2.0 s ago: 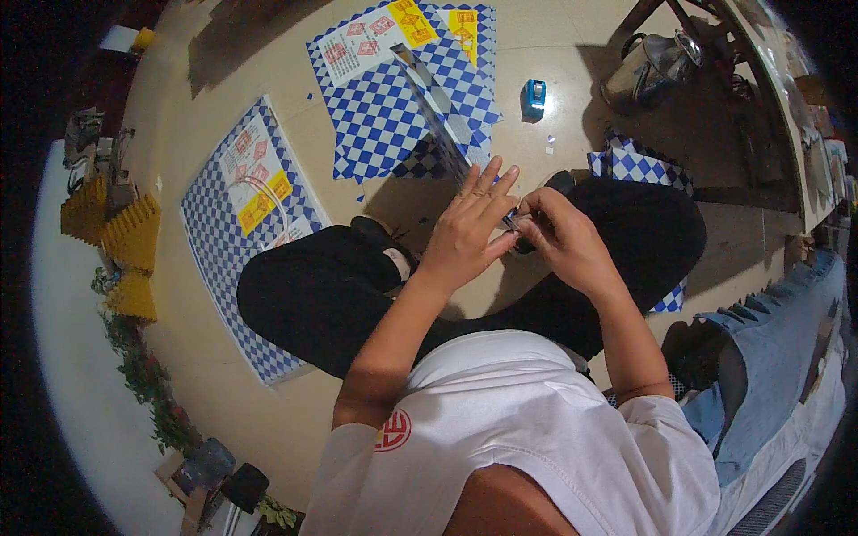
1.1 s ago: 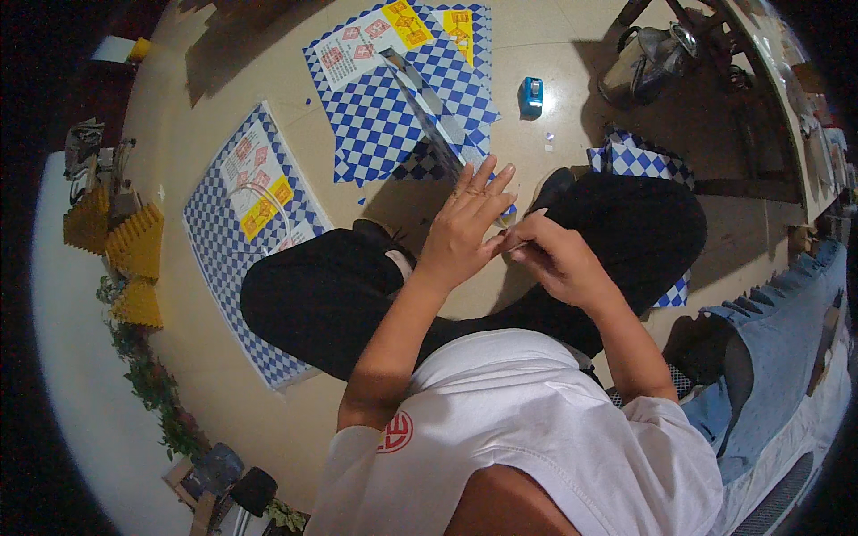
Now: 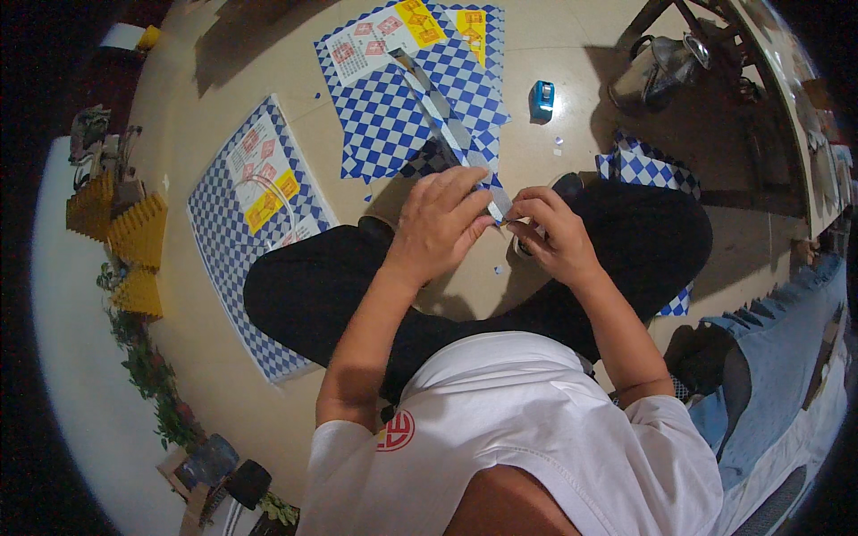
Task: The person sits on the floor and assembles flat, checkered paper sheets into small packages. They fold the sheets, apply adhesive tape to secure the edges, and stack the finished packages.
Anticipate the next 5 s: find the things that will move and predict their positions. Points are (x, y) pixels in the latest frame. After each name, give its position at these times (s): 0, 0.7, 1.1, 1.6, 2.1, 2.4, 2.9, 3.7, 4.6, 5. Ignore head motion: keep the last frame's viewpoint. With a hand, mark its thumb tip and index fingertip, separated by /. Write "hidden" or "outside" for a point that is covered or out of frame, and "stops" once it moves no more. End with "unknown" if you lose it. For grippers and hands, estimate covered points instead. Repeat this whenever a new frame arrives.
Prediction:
flat package wrapped in blue checkered paper: (446, 134) (444, 134) (441, 138) (449, 136) (453, 135) (452, 134) (457, 135) (432, 133) (443, 161) (428, 189)
left hand: (485, 221)/(489, 196) (482, 222)/(489, 195) (490, 230)/(493, 200) (498, 231)/(500, 206) (495, 221)/(494, 214) (496, 220)/(499, 213) (500, 223)/(504, 206) (465, 203)/(461, 177) (338, 170)/(335, 171) (335, 181)/(344, 189)
right hand: (514, 229)/(513, 215) (512, 231)/(515, 213) (506, 231)/(513, 211) (512, 231)/(511, 211) (507, 235)/(511, 223) (511, 229)/(518, 220) (514, 223)/(519, 215) (493, 227)/(493, 202) (412, 180)/(412, 168) (438, 193)/(404, 176)

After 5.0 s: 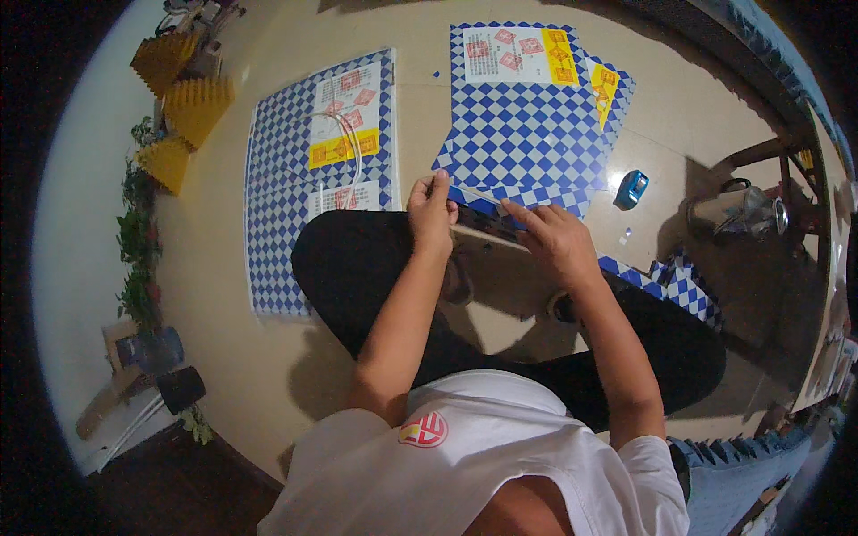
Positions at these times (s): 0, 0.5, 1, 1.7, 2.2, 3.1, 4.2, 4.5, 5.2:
flat package wrapped in blue checkered paper: (523, 228) (518, 226) (584, 254) (497, 213) (513, 222) (552, 233) (568, 243) (558, 232) (554, 209)
left hand: (441, 171)/(443, 182) (452, 184)/(466, 187) (449, 191)/(451, 179) (459, 196)/(458, 189) (462, 190)/(464, 188) (462, 181)/(470, 182) (548, 242)/(562, 226) (531, 229)/(548, 219) (512, 207)/(517, 200)
right hand: (529, 236)/(511, 206) (519, 232)/(488, 204) (491, 215)/(470, 191) (470, 203)/(462, 191) (474, 191)/(478, 189) (571, 236)/(573, 237) (591, 250)/(595, 248) (584, 238)/(588, 238) (638, 211)/(639, 210)

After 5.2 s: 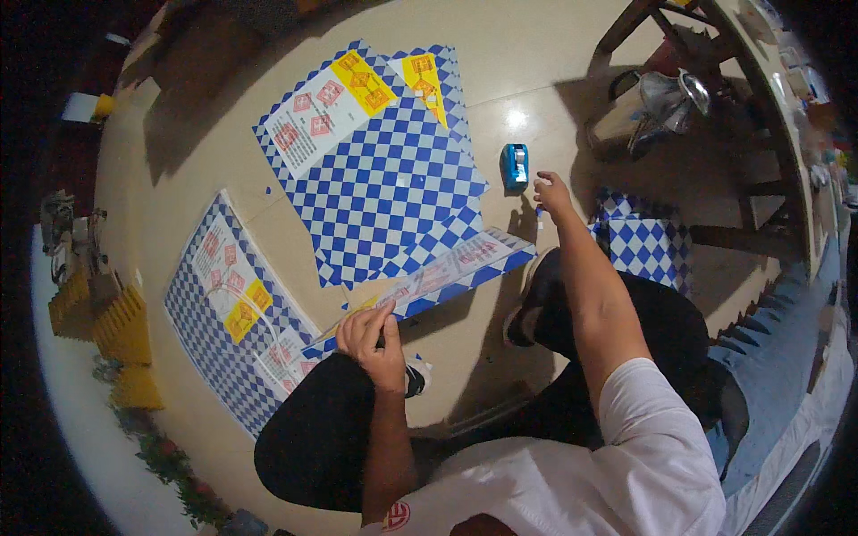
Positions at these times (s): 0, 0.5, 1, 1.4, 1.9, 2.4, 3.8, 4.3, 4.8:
flat package wrapped in blue checkered paper: (432, 284) (428, 278) (428, 277) (424, 277) (405, 286) (394, 300) (410, 284) (371, 315) (332, 362)
left hand: (390, 316)/(391, 305) (375, 310)/(375, 303) (373, 309)/(373, 304) (375, 309)/(374, 303) (377, 296)/(379, 291) (374, 301)/(350, 275) (387, 296)/(348, 274) (331, 323)/(291, 321) (351, 373)/(316, 363)
right hand: (533, 180)/(534, 175) (522, 173)/(521, 178) (521, 183)/(516, 186) (526, 199)/(532, 201) (464, 185)/(466, 183) (378, 302)/(369, 297) (403, 246)/(397, 236) (400, 291)/(380, 281) (443, 326)/(441, 303)

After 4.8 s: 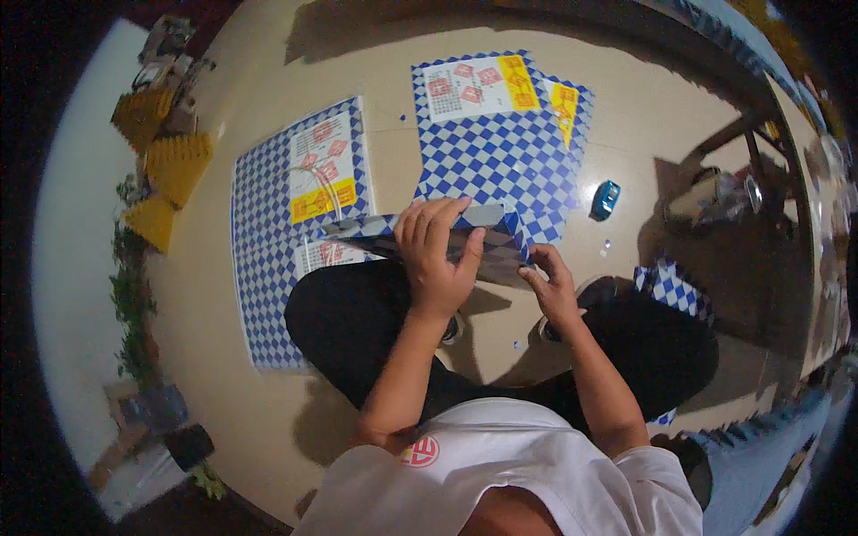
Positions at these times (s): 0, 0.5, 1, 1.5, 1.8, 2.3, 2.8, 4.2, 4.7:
flat package wrapped in blue checkered paper: (436, 239) (457, 257) (486, 262) (488, 266) (494, 264) (497, 259) (499, 257) (499, 239) (511, 232)
left hand: (480, 231)/(466, 203) (551, 260)/(546, 239) (562, 274)/(562, 257) (565, 280)/(563, 272) (571, 285)/(568, 280) (572, 280)/(565, 276) (575, 279)/(576, 269) (564, 275)/(566, 270) (563, 290)/(567, 275)
right hand: (521, 271)/(529, 253) (549, 271)/(553, 252) (585, 258)/(569, 252) (579, 279)/(573, 272) (581, 288)/(575, 279) (587, 282)/(578, 265) (589, 273)/(582, 250) (605, 228)/(602, 226) (603, 212)/(600, 214)

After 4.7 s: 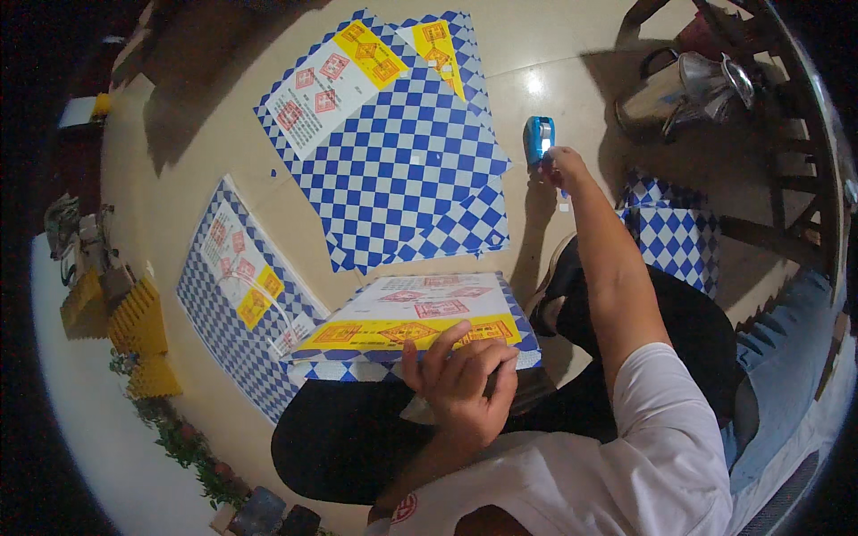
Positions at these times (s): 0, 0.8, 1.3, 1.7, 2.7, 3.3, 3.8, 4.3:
flat package wrapped in blue checkered paper: (416, 324) (420, 319) (401, 346) (398, 345) (394, 334) (400, 322) (423, 380) (490, 412)
left hand: (511, 361)/(507, 352) (506, 352)/(503, 345) (511, 333)/(508, 327) (514, 325)/(509, 321) (513, 320)/(507, 317) (519, 330)/(512, 324) (328, 347)/(308, 329) (403, 335)/(423, 306)
right hand: (545, 148)/(543, 151) (549, 170)/(556, 172) (522, 191)/(526, 189) (549, 336)/(532, 307) (542, 322)/(527, 298) (546, 287)/(529, 264) (535, 411)/(528, 394) (480, 382)/(452, 372)

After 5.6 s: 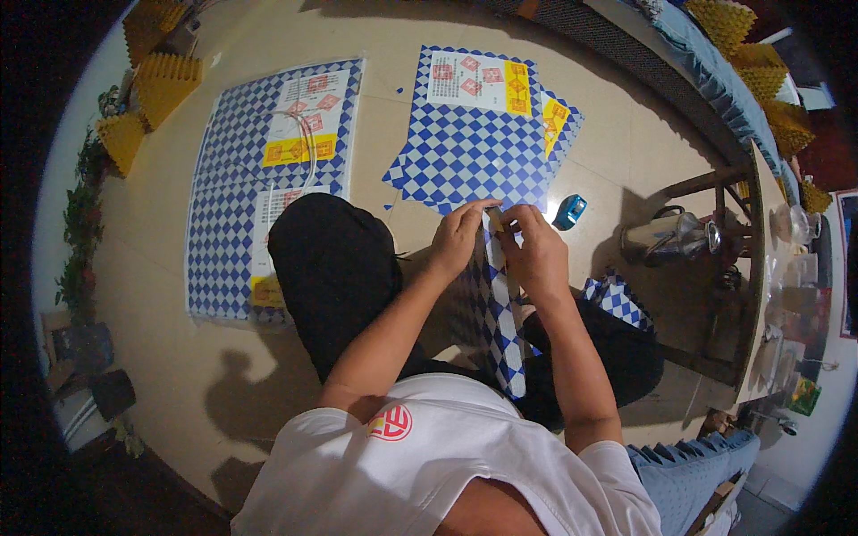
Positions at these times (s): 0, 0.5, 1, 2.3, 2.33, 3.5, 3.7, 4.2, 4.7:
left hand: (477, 206)/(496, 203) (476, 206)/(486, 202) (475, 209)/(492, 204) (500, 240)/(494, 201) (501, 244)/(493, 200) (480, 222)/(490, 207) (499, 240)/(497, 201) (505, 268)/(485, 197) (497, 245)/(488, 198)
right hand: (508, 236)/(509, 217) (501, 219)/(500, 197) (504, 225)/(501, 205) (503, 217)/(503, 197) (503, 217)/(503, 197) (495, 216)/(491, 199) (502, 218)/(497, 195) (490, 217)/(485, 199) (499, 227)/(499, 207)

